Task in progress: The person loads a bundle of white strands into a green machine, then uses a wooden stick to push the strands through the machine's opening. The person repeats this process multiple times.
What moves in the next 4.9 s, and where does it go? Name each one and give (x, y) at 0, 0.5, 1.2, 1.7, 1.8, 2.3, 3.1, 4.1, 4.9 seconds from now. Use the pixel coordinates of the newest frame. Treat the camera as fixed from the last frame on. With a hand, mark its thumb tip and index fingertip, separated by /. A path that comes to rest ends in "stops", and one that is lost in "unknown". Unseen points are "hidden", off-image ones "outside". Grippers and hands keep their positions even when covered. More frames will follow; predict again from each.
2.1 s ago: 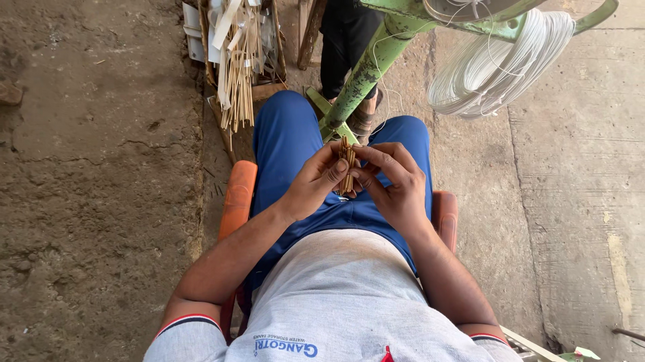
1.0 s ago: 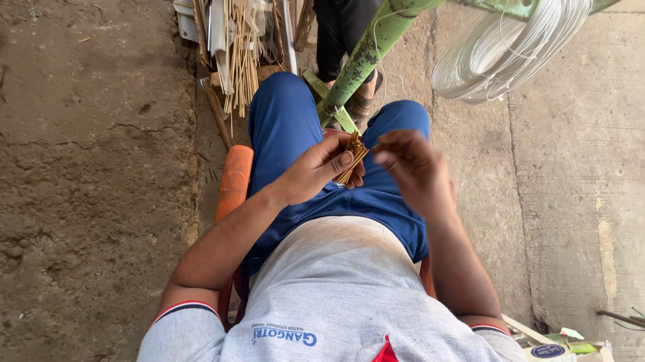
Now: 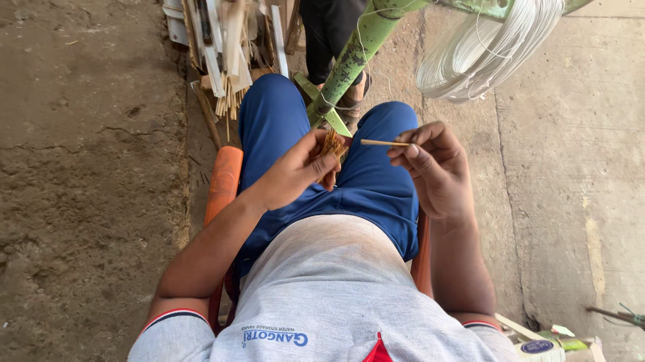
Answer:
bundle of short wooden sticks: (332, 151) (292, 212) (288, 219) stops
thin short wooden stick: (386, 143) (402, 165) (492, 85) (477, 37) (479, 22) outside hidden hidden hidden
left hand: (330, 159)/(340, 145) (298, 225)/(291, 200) (392, 112)/(405, 78) outside outside outside outside outside outside
right hand: (413, 151)/(418, 145) (401, 189)/(416, 201) (499, 118)/(508, 134) (485, 72)/(496, 84) (485, 54)/(496, 66) (465, 1)/(467, 0) (458, 2)/outside outside outside

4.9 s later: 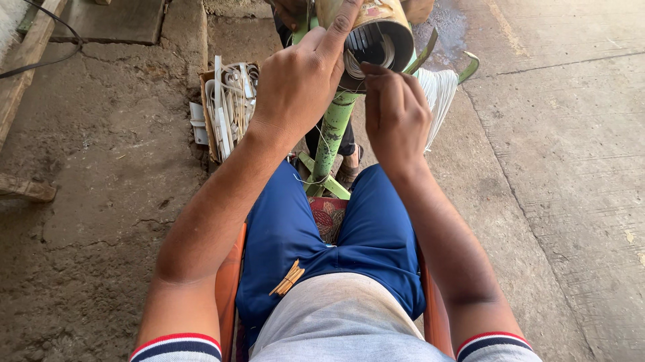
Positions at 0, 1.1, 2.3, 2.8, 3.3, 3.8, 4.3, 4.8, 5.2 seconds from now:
thick wooden rod with black tape: hidden hidden hidden hidden (290, 167) (290, 167) (301, 186) (258, 195) (159, 214)
left hand: (344, 46)/outside (344, 48)/outside (346, 44)/outside (234, 144)/(224, 119) (218, 191)/(217, 185) (280, 210)/(281, 202) (291, 214)/(294, 204) (273, 214)/(273, 216) (184, 243)/(173, 250)
right hand: (370, 79)/(372, 83) (354, 78)/(354, 63) (352, 70)/(355, 61) (383, 197)/(379, 189) (450, 233)/(457, 234) (449, 240)/(458, 249) (462, 255)/(472, 265) (440, 242)/(449, 246) (371, 223)/(375, 203)

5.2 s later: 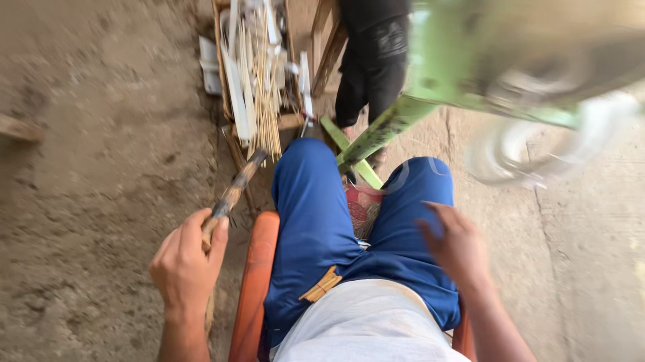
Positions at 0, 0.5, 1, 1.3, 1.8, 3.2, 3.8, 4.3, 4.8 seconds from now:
thick wooden rod with black tape: (228, 199) (387, 308) outside hidden hidden hidden outside outside (427, 282)
left hand: (229, 223)/(214, 227) outside (548, 140)/(606, 89) (539, 143)/(609, 101) (547, 144)/(641, 96) (520, 152)/(566, 125) (282, 293)/(266, 266) (370, 281)/(376, 263) (324, 307)/(317, 296)
right hand: (420, 232)/(428, 213) outside outside outside outside outside (499, 309)/(514, 260) (413, 282)/(413, 249) (409, 220)/(402, 219)

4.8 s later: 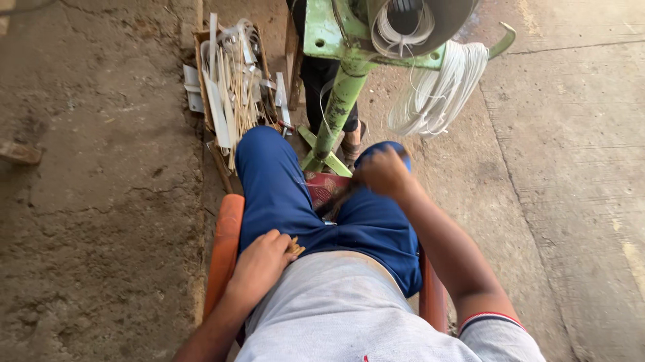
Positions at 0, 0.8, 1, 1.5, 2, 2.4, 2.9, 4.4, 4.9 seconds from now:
bundle of short wooden sticks: (293, 247) (296, 252) (297, 249) (282, 214) (285, 225) (287, 237) (290, 255) hidden hidden
thick wooden rod with black tape: (345, 193) (383, 251) stops
thin short wooden stick: hidden hidden hidden hidden (344, 187) (364, 197) (410, 192) hidden hidden
left hand: (296, 258)/(287, 249) (302, 259)/(292, 246) (301, 252)/(294, 244) (299, 222)/(292, 199) (293, 234)/(293, 220) (326, 231)/(323, 205) (394, 193)/(394, 172) (436, 40)/(439, 2) (437, 44)/(440, 14)
right hand: (370, 178)/(365, 180) (366, 233)/(364, 217) (329, 237)/(323, 221) (308, 205)/(306, 197) (363, 182)/(365, 183) (380, 187)/(385, 177) (446, 201)/(454, 195) (490, 6)/(483, 22) (475, 10)/(479, 24)

